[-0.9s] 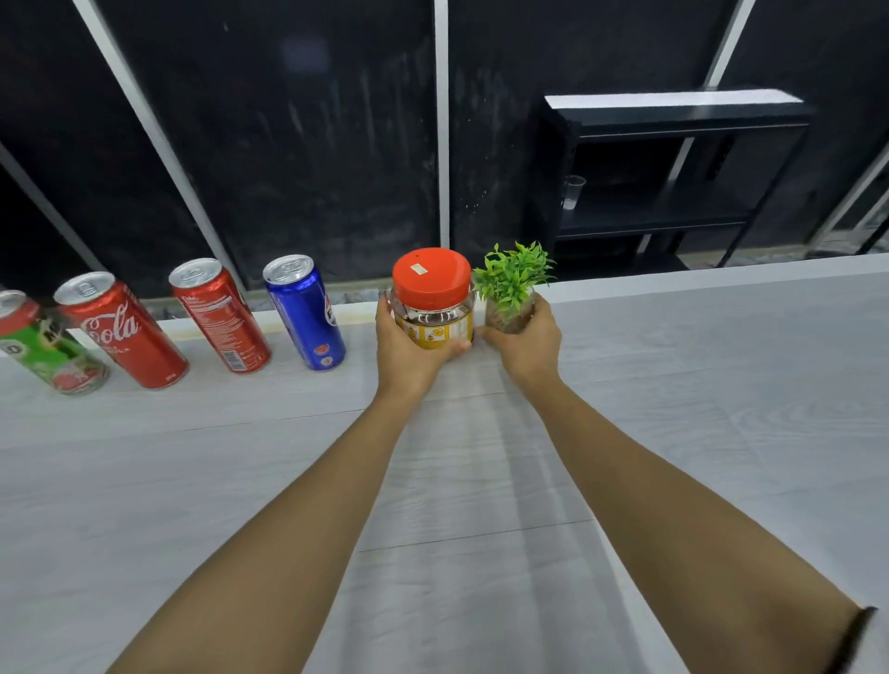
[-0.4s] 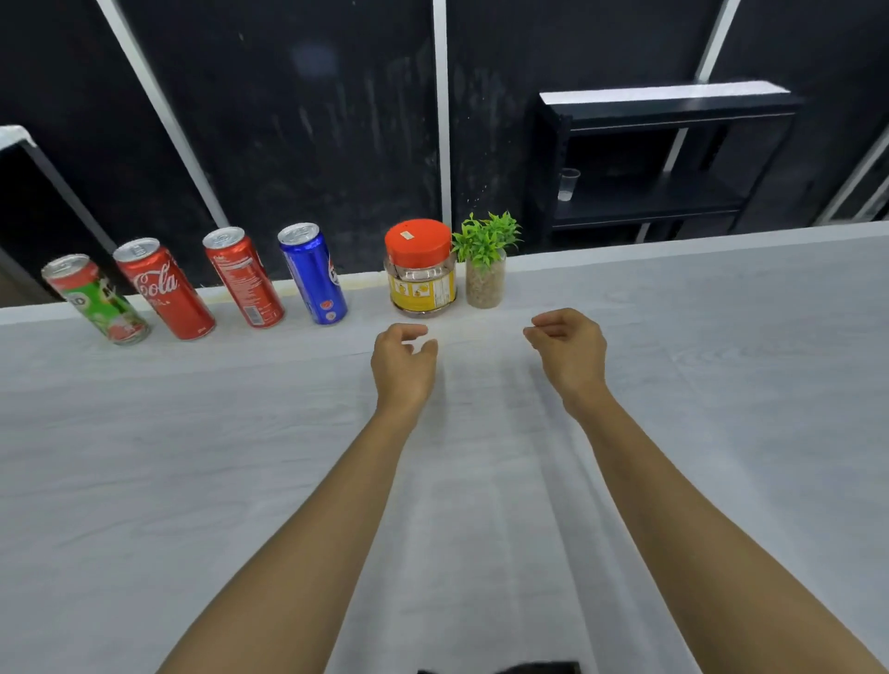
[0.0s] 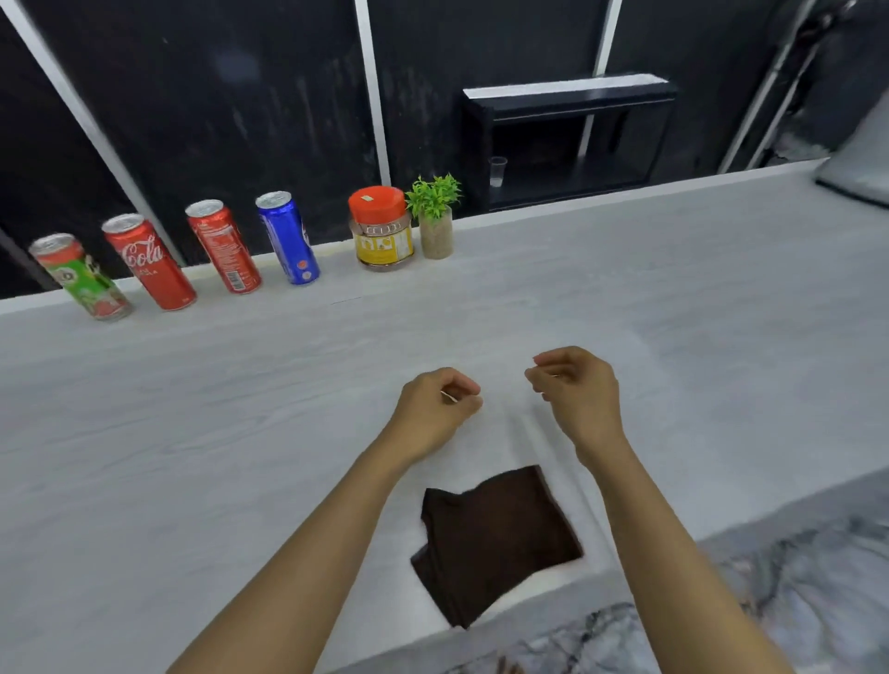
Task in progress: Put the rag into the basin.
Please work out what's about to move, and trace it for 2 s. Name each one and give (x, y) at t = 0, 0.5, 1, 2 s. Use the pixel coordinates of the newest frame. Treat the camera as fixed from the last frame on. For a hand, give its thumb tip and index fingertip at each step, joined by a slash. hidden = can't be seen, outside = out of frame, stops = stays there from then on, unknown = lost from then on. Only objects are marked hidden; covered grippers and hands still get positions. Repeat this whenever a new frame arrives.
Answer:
dark brown rag: (493, 542) (508, 542) (340, 564) outside
left hand: (481, 396)/(479, 393) (503, 585)/(470, 588) outside outside
right hand: (531, 371)/(536, 364) (523, 587)/(535, 602) outside outside

